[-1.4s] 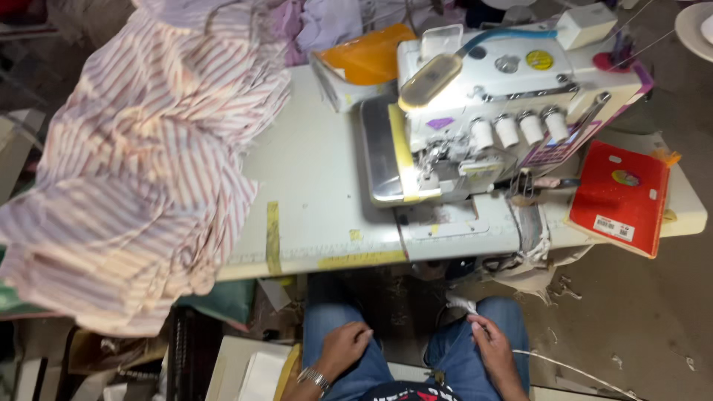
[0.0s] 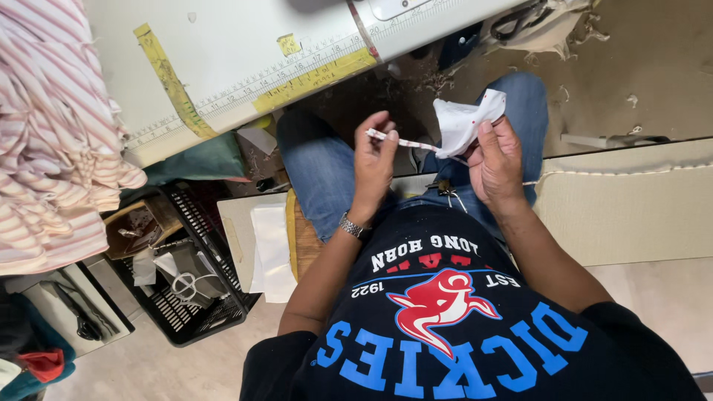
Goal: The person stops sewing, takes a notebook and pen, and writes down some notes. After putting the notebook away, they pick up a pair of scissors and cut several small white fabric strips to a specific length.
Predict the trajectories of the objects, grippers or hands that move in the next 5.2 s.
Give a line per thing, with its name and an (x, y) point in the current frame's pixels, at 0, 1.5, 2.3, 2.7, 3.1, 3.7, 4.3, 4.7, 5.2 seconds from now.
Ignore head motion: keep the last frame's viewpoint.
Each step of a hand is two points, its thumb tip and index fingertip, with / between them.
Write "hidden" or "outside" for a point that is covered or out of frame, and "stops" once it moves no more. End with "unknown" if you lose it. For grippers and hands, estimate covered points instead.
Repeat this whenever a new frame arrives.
white fabric tag with striped string: (465, 121) (457, 140) (466, 136) (478, 138) (494, 171) stops
red notebook: hidden hidden hidden hidden hidden outside (509, 75) (254, 96) (236, 103)
left hand: (395, 139)/(384, 119) (417, 143)/(434, 140) (426, 137)/(439, 126) (437, 141)/(447, 125) (437, 174)/(440, 154) (409, 185)/(410, 173) (396, 209)/(426, 148) (252, 152)/(247, 130) (225, 161)/(245, 125)
right hand: (486, 125)/(476, 115) (482, 135)/(471, 118) (491, 126)/(505, 101) (502, 127)/(516, 98) (583, 130)/(582, 115) outside (523, 143)/(525, 63) (341, 159)/(303, 110) (321, 117)/(291, 108)

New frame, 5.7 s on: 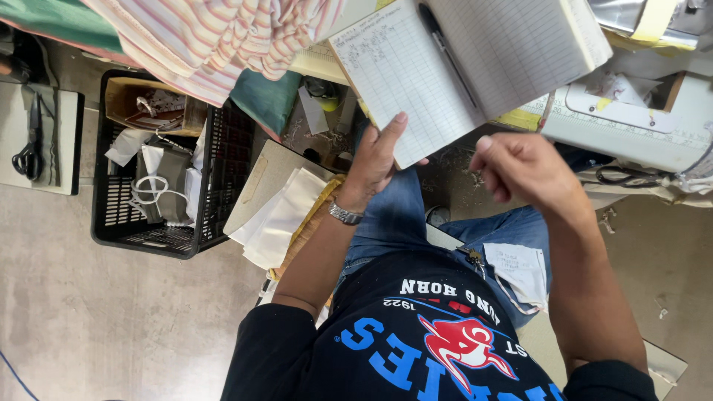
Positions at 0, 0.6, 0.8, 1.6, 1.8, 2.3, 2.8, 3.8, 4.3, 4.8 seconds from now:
red notebook: (462, 61) (463, 46) (463, 43) (451, 38) (450, 41) (438, 47) (435, 56) (443, 48) (441, 54) (441, 55)
black-capped ballpoint pen: (448, 53) (430, 52) (418, 48) (430, 1) (446, 8) (443, 33) (443, 42) (450, 33) (445, 41) (444, 41)
left hand: (406, 116)/(416, 118) (415, 116)/(432, 108) (416, 117)/(432, 113) (409, 118)/(404, 146) (372, 91)/(382, 116) (371, 83)/(377, 104) (370, 83)/(377, 103) (370, 83)/(370, 108) (370, 83)/(377, 104) (370, 83)/(368, 109)
right hand: (480, 146)/(477, 177) (457, 75)/(470, 59) (437, 81)/(450, 72) outside/(416, 23) (403, 14)/(393, 25) (380, 44)/(402, 54) (387, 52)/(402, 55) (390, 36)/(405, 51) (391, 46)/(403, 52) (388, 46)/(401, 52)

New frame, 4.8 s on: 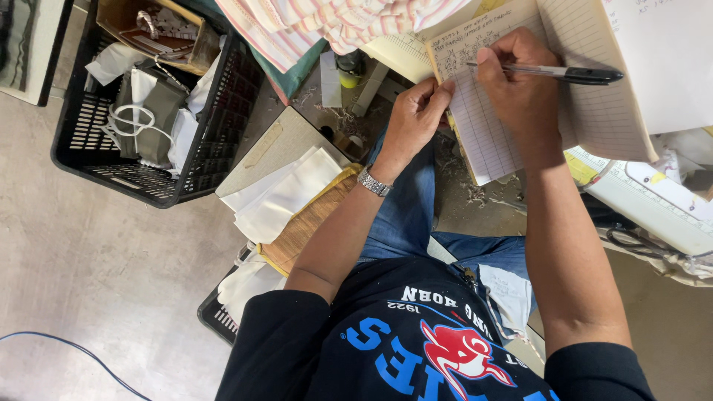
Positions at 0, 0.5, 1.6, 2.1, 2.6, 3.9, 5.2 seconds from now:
white fabric tag with striped string: (506, 295) (506, 295) (506, 295) (506, 295) (506, 295) (506, 295) (479, 267)
red notebook: (544, 87) (560, 83) (551, 101) (486, 139) outside hidden hidden
black-capped ballpoint pen: (546, 71) (573, 55) hidden hidden hidden hidden hidden
left hand: (452, 92)/(439, 118) (456, 93)/(436, 120) (449, 128)/(446, 109) (450, 159)/(458, 127) (530, 274)/(552, 259) (466, 245)/(470, 237) (503, 260)/(509, 263)
right hand: (484, 57)/(494, 68) (503, 45)/(513, 54) (552, 199)/(570, 160) (525, 202)/(548, 169) outside unknown

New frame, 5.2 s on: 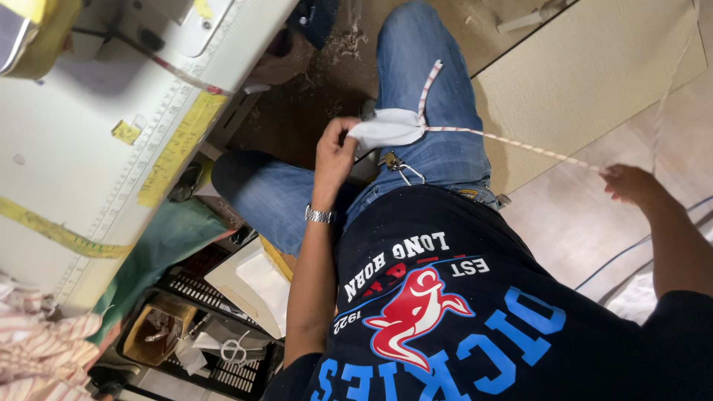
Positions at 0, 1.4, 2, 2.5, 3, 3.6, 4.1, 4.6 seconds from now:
white fabric tag with striped string: (387, 129) (336, 135) (344, 156) (370, 133) (389, 126) (392, 102) (392, 93) (376, 118)
left hand: (355, 143)/(360, 137) (409, 141)/(407, 139) (403, 157)/(401, 147) (372, 153)/(372, 152) (390, 159)/(384, 158) (406, 149)/(404, 134) (396, 147)/(388, 147) (379, 136)/(377, 134)
right hand: (595, 173)/(596, 179) (425, 113)/(417, 128) (418, 131)/(404, 129) (416, 129)/(415, 140) (399, 131)/(382, 126) (398, 115)/(389, 125) (394, 131)/(400, 139) (382, 128)/(386, 132)

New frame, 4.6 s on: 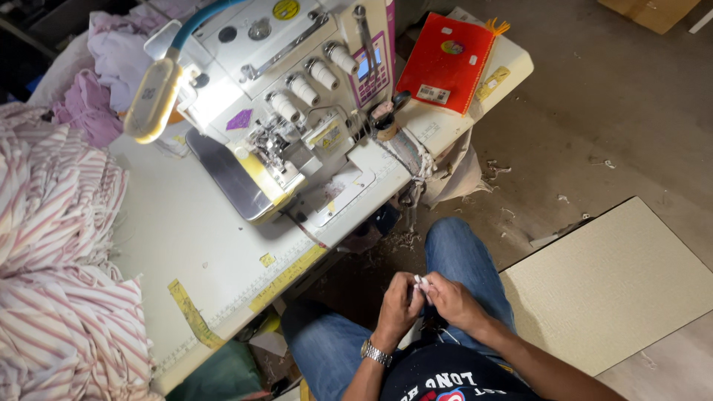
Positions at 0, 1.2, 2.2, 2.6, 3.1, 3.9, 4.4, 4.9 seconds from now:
white fabric tag with striped string: (421, 285) (419, 285) (418, 282) (419, 275) (420, 282) (415, 273) (421, 279) (420, 236)
left hand: (420, 294)/(419, 293) (414, 291)/(417, 291) (415, 297)/(418, 293) (421, 296)/(420, 288) (425, 296)/(420, 296) (422, 294)/(419, 292) (426, 301)/(419, 296) (385, 287)/(380, 289)
right hand: (425, 294)/(429, 298) (422, 292)/(417, 292) (424, 298)/(418, 298) (422, 288)/(421, 295) (425, 289)/(426, 290) (429, 283)/(428, 285) (431, 293)/(433, 290) (453, 273)/(461, 270)

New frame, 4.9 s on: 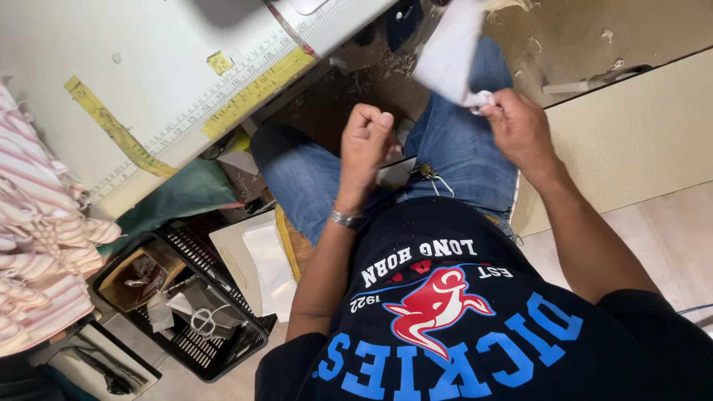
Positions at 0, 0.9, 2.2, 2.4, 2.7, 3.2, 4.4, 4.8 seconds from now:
white fabric tag with striped string: (451, 56) (442, 131) (426, 132) (421, 136) (402, 137) (410, 187) (401, 69) (559, 53)
left hand: (393, 125)/(385, 126) (441, 147)/(432, 145) (424, 142)/(428, 129) (419, 143)/(419, 135) (400, 132)/(395, 124) (415, 143)/(408, 143) (465, 93)/(461, 100) (526, 66)/(534, 59)
right hand: (482, 117)/(491, 113) (446, 136)/(446, 136) (434, 137)/(429, 136) (433, 137)/(432, 140) (424, 136)/(426, 145) (448, 111)/(456, 118) (632, 184)/(622, 183) (642, 226)/(629, 227)

